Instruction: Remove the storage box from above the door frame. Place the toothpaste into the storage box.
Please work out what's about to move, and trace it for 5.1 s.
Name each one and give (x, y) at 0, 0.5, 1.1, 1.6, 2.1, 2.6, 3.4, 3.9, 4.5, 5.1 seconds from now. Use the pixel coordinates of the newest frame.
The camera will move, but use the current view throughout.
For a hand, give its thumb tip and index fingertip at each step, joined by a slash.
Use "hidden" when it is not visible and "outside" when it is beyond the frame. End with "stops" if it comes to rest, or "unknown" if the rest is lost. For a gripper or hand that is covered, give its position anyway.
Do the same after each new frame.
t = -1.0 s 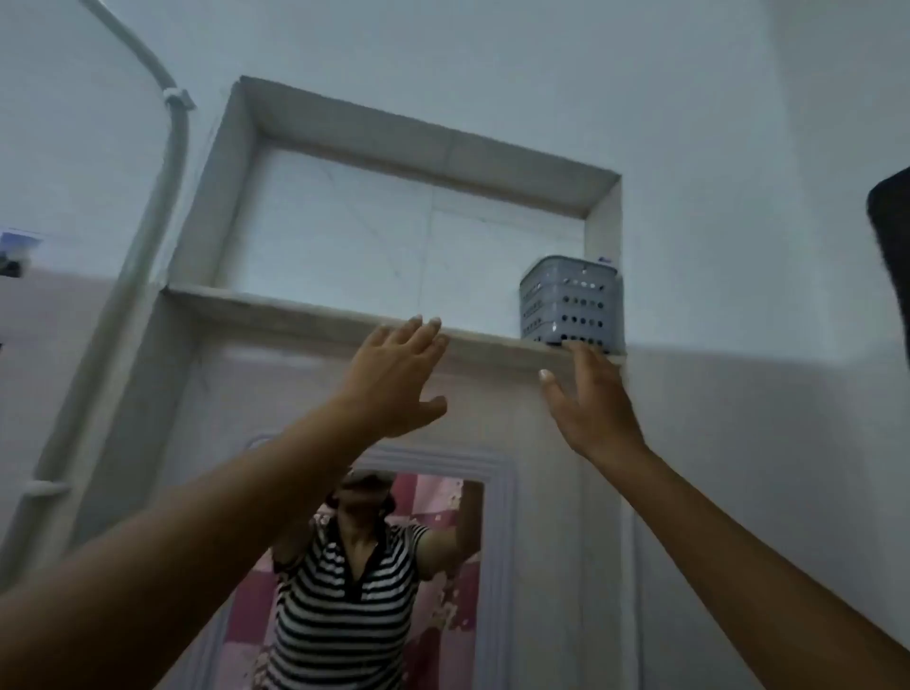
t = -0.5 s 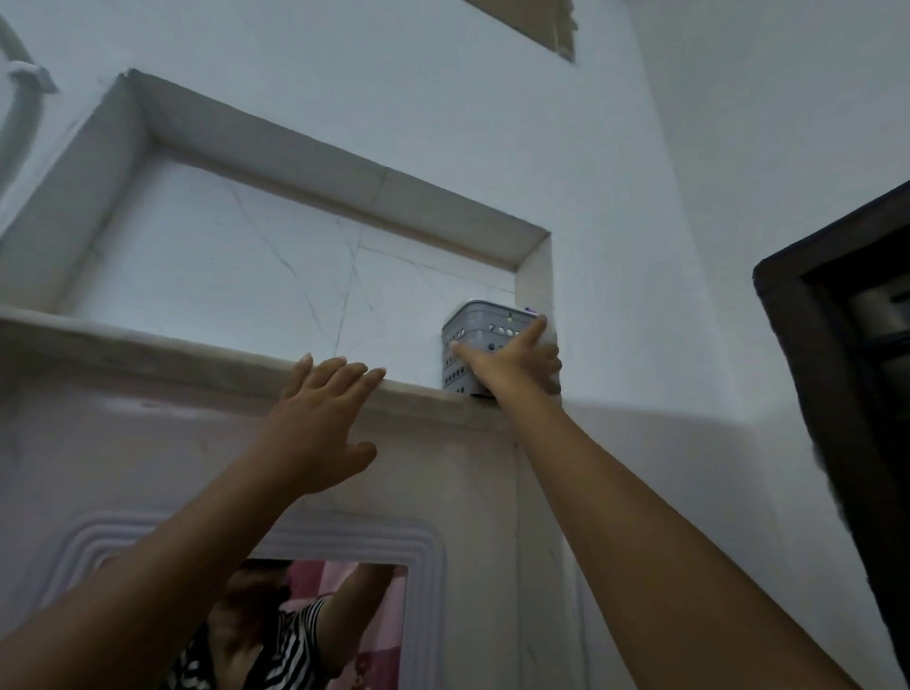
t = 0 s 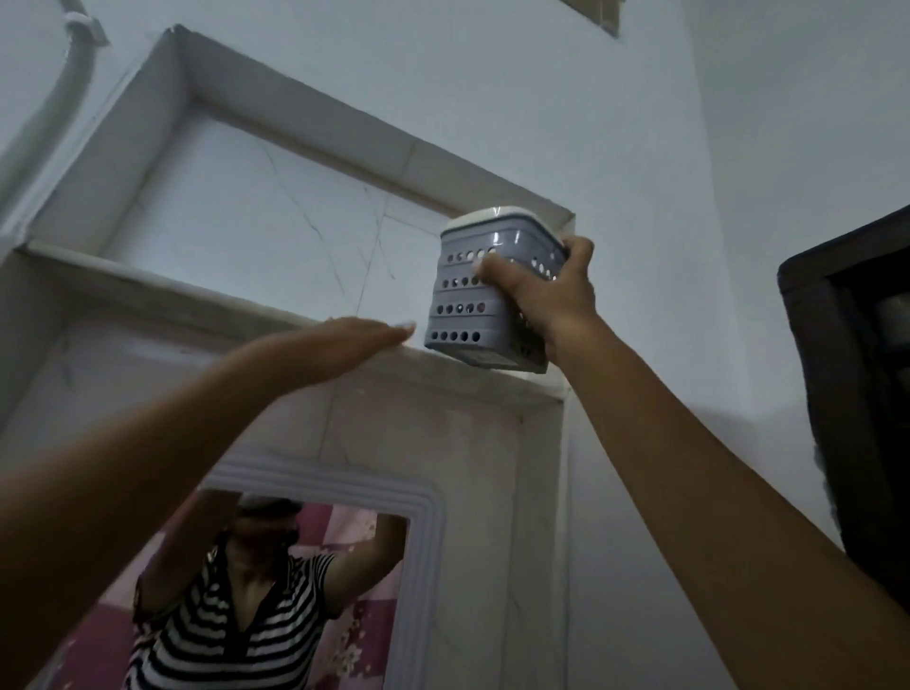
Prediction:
gray perforated storage box: (493, 290) outside outside outside outside outside outside outside outside outside
left hand: (413, 325)/(406, 336) outside unknown
right hand: (476, 261)/(541, 245) outside unknown

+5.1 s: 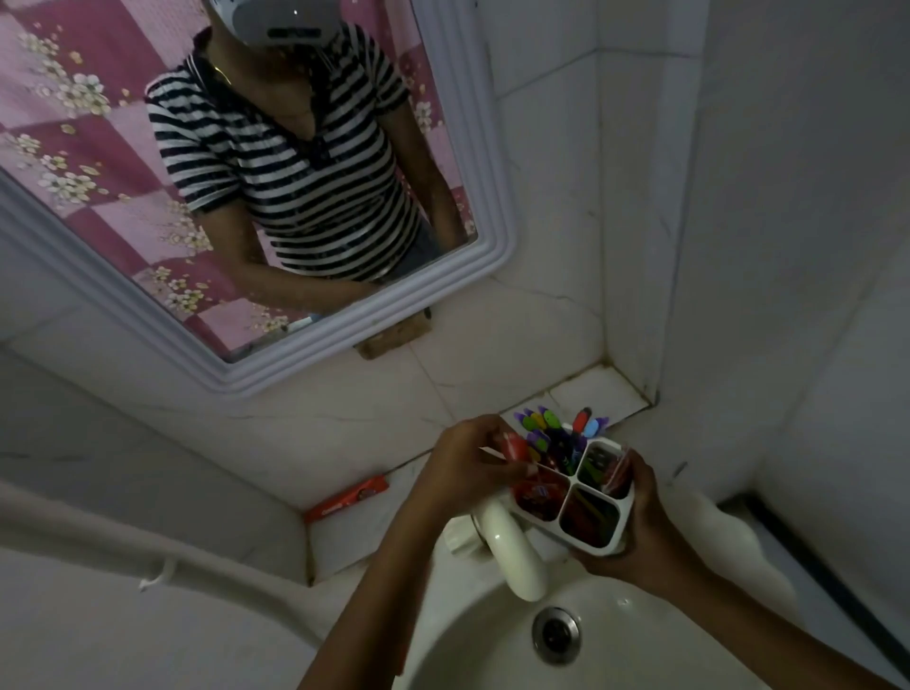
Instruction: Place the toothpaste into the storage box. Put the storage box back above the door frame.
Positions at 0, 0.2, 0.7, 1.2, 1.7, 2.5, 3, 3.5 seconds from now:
gray perforated storage box: (573, 494) (573, 497) (572, 497) (574, 496) (573, 495) (572, 490) (572, 491) (537, 347)
wide red toothpaste tube: (540, 492) (539, 493) (539, 495) (538, 501) (538, 494) (538, 490) (541, 494) (442, 233)
red toothpaste tube with white cap: (617, 474) (618, 473) (617, 471) (617, 471) (618, 471) (617, 470) (615, 467) (610, 163)
long red toothpaste tube: (404, 605) (404, 605) (405, 590) (560, 488) (589, 527) (585, 525) (592, 532) hidden
small red toothpaste tube: (346, 499) (346, 499) (346, 499) (346, 499) (376, 472) (439, 414) hidden hidden
left hand: (533, 469)/(516, 450) (464, 450)/(455, 438) (425, 558)/(408, 576) (548, 473)/(537, 464) (428, 431)/(422, 421) (444, 413)/(441, 412) (567, 457)/(545, 447) (385, 286)/(453, 289)
right hand: (567, 563)/(606, 443) (568, 557)/(607, 441) (568, 549)/(608, 437) (563, 561)/(608, 441) (568, 563)/(606, 445) (572, 558)/(606, 445) (572, 561)/(602, 444) (523, 383)/(630, 169)

